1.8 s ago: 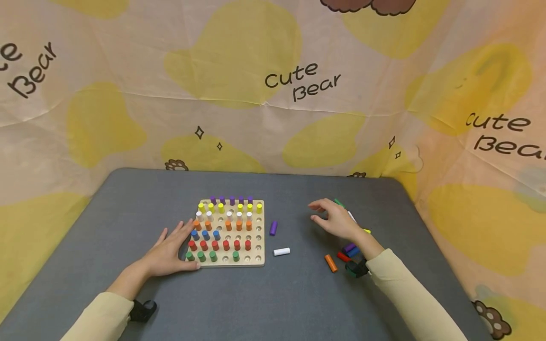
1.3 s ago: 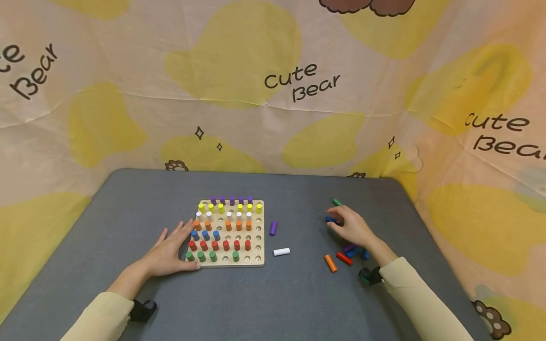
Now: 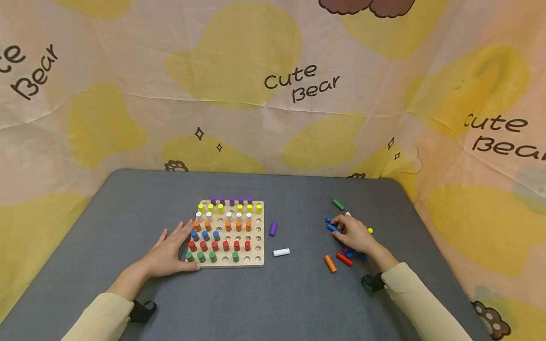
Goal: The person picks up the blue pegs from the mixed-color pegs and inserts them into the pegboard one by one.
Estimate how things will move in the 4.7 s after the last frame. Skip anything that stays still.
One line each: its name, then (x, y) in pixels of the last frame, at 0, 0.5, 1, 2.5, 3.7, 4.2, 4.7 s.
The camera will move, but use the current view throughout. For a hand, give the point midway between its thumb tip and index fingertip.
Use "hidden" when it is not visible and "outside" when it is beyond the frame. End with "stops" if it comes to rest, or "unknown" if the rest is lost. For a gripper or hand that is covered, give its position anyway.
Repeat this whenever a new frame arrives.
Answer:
blue peg: (333, 228) (332, 227) (322, 223) (277, 218) (245, 226) (231, 230) (228, 233)
right hand: (329, 230) (328, 230) (317, 225) (272, 219) (238, 228) (225, 230) (222, 233)

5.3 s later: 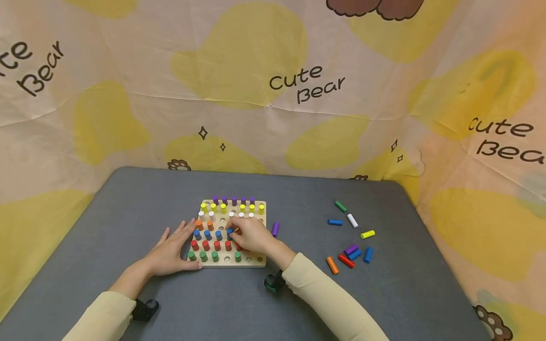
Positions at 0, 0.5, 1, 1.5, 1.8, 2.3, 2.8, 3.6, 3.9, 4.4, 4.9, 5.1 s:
right hand: (225, 233) (225, 233) (236, 228) (262, 221) (277, 214) (307, 204) (320, 208) (330, 221) stops

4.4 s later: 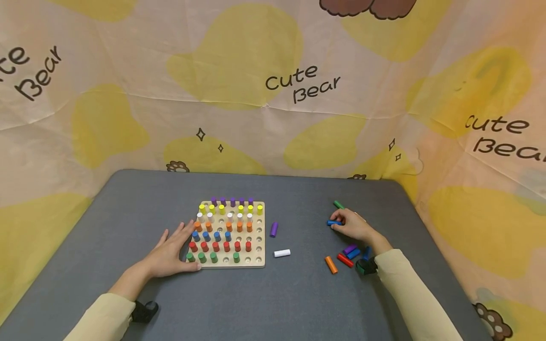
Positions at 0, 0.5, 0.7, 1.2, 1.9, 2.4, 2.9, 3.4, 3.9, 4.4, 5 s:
blue peg: (334, 223) (333, 223) (333, 222) (324, 217) (300, 213) (286, 217) (272, 220) (258, 223) (246, 228) (239, 232) (238, 234)
right hand: (329, 225) (329, 225) (328, 224) (319, 219) (296, 215) (281, 218) (267, 222) (253, 225) (240, 229) (233, 233) (233, 234)

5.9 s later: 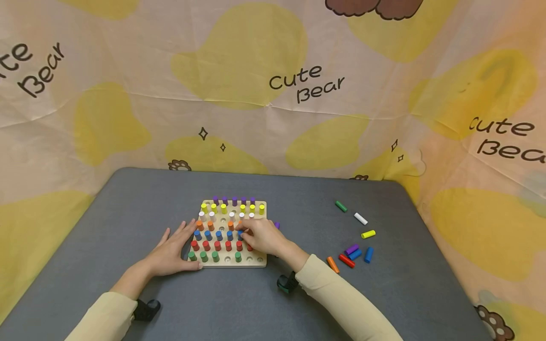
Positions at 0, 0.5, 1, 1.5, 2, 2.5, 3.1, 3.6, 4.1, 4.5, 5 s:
right hand: (235, 234) (244, 232) (267, 234) (291, 230) (317, 236) (345, 243) (351, 252) (350, 254) (352, 256) (350, 256) (350, 252)

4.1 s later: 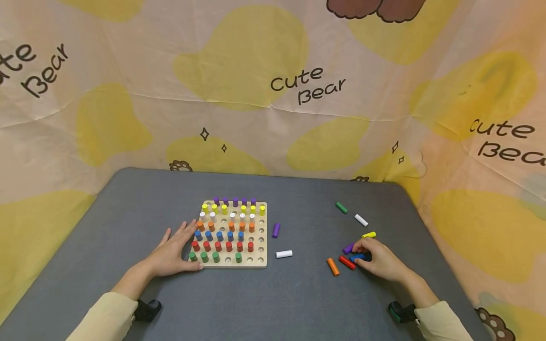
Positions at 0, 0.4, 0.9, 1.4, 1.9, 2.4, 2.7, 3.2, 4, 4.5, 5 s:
blue peg: (357, 256) (355, 255) (356, 252) (346, 244) (327, 232) (309, 226) (299, 224) (282, 223) (258, 230) (253, 233) (251, 235)
right hand: (352, 258) (351, 258) (350, 254) (340, 246) (323, 235) (304, 227) (294, 226) (277, 225) (252, 232) (248, 235) (246, 235)

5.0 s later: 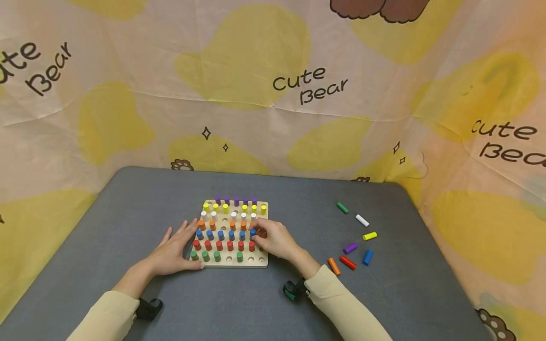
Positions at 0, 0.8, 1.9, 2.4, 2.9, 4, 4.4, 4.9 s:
right hand: (248, 234) (248, 235) (278, 232) (314, 228) (346, 233) (363, 257) stops

